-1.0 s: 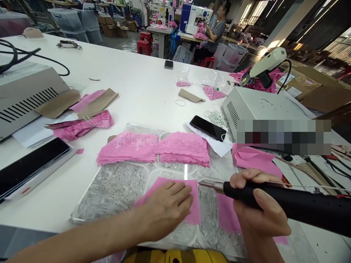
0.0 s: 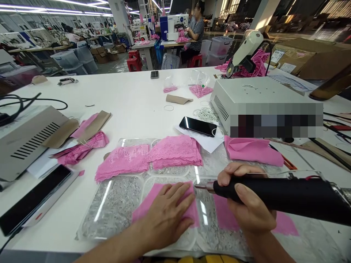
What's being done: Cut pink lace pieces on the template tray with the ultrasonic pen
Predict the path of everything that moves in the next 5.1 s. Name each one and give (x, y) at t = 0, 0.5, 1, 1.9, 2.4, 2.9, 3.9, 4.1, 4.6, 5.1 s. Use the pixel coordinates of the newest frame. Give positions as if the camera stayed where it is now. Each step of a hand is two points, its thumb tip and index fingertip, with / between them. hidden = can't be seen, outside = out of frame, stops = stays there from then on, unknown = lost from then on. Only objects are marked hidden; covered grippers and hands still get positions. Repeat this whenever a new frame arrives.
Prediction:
black ultrasonic pen: (279, 194) (272, 190) (267, 189) (282, 195) (277, 194) (275, 196) (287, 214) (287, 213) (329, 218) (336, 208)
left hand: (193, 220)/(196, 198) (193, 221)/(195, 196) (194, 220)/(196, 196) (192, 219)/(194, 197) (193, 217)/(196, 201) (193, 217)/(196, 201) (195, 233)/(197, 210) (195, 233)/(197, 211) (198, 225)/(199, 209) (228, 219)/(228, 206)
right hand: (239, 184)/(238, 177) (233, 179)/(234, 173) (226, 178)/(227, 176) (238, 187)/(237, 182) (237, 187)/(237, 182) (233, 188)/(233, 184) (246, 203)/(246, 197) (247, 203)/(247, 197) (297, 207)/(294, 195) (280, 190)/(284, 183)

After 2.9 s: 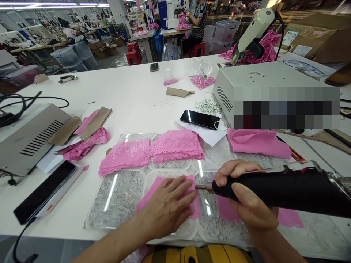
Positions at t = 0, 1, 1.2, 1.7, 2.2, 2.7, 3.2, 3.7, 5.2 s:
black ultrasonic pen: (279, 189) (291, 208) (290, 207) (338, 212) (347, 202) (332, 196) outside outside (330, 194)
left hand: (193, 209)/(197, 194) (195, 224)/(198, 203) (195, 224)/(198, 203) (198, 217)/(200, 201) (229, 211)/(229, 199) (225, 212)/(225, 197) (221, 205)/(225, 194) (221, 205)/(227, 193) (228, 218)/(229, 208)
right hand: (233, 181)/(233, 178) (247, 196)/(247, 190) (247, 196)/(248, 191) (303, 201)/(300, 189) (284, 183)/(289, 176) (281, 180)/(284, 173) outside outside (273, 175)/(278, 174)

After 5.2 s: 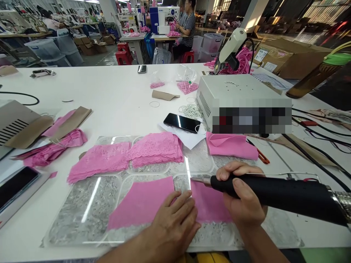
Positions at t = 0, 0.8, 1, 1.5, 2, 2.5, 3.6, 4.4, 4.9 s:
black ultrasonic pen: (274, 193) (281, 198) (295, 205) (290, 211) (318, 208) (304, 201) (334, 205) outside outside
left hand: (199, 221)/(201, 211) (197, 222)/(200, 215) (196, 227)/(203, 222) (195, 229)/(200, 228) (192, 211)/(199, 199) (194, 210)/(197, 191) (194, 211)/(199, 193) (193, 210)/(199, 192) (190, 208)/(199, 192)
right hand: (235, 178)/(239, 176) (243, 187)/(244, 183) (257, 195)/(255, 189) (250, 202)/(249, 196) (283, 194)/(286, 188) (260, 185)/(263, 181) (283, 186)/(287, 182) (306, 191)/(311, 187) (333, 206)/(334, 200)

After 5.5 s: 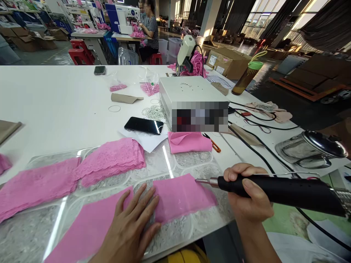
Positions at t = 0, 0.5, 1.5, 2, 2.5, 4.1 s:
black ultrasonic pen: (280, 191) (306, 206) (328, 220) (327, 220) (325, 219) (249, 217)
pink lace piece: (181, 197) (181, 197) (181, 197) (181, 197) (181, 197) (120, 226)
left hand: (153, 217)/(160, 197) (153, 217)/(160, 196) (152, 217)/(160, 196) (152, 217)/(160, 196) (152, 217)/(160, 196) (70, 245)/(65, 250)
right hand: (244, 181)/(245, 177) (270, 193)/(270, 187) (286, 204)/(285, 197) (289, 205)/(287, 198) (281, 202)/(281, 197) (172, 251)/(167, 242)

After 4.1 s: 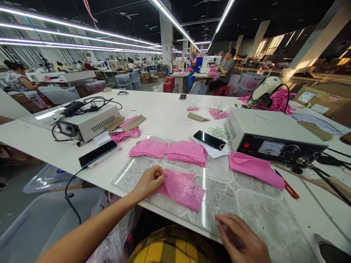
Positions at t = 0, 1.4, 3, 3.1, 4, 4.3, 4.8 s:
pink lace piece: (182, 190) (176, 186) (177, 186) (176, 182) (179, 151) hidden hidden
pink lace piece: (178, 180) (172, 182) (172, 184) (171, 180) (176, 152) hidden hidden
left hand: (166, 176)/(162, 177) (150, 185)/(152, 187) (152, 189)/(153, 191) (152, 182)/(152, 185) (162, 156)/(164, 153) (174, 153)/(175, 151) (174, 152)/(176, 148)
right hand: (220, 230)/(216, 222) (195, 194)/(192, 198) unknown

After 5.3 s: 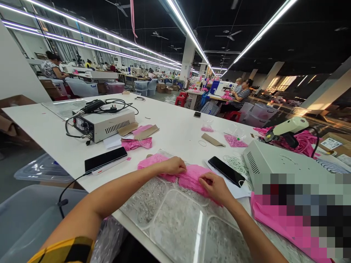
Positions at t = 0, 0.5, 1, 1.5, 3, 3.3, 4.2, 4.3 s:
sheer pink lace piece: (194, 175) (193, 174) (194, 175) (198, 180) (179, 213) stops
left hand: (189, 174)/(190, 170) (188, 173)/(188, 170) (188, 174)/(188, 171) (195, 172)/(193, 167) (177, 179)/(176, 177) (182, 177)/(182, 172) (183, 174)/(183, 170) (184, 170)/(184, 169)
right hand: (200, 178)/(198, 182) (199, 178)/(197, 180) (197, 177)/(201, 183) (202, 173)/(203, 179) (201, 184)/(197, 180) (200, 185)/(196, 182) (201, 183)/(197, 180) (196, 178)/(195, 173)

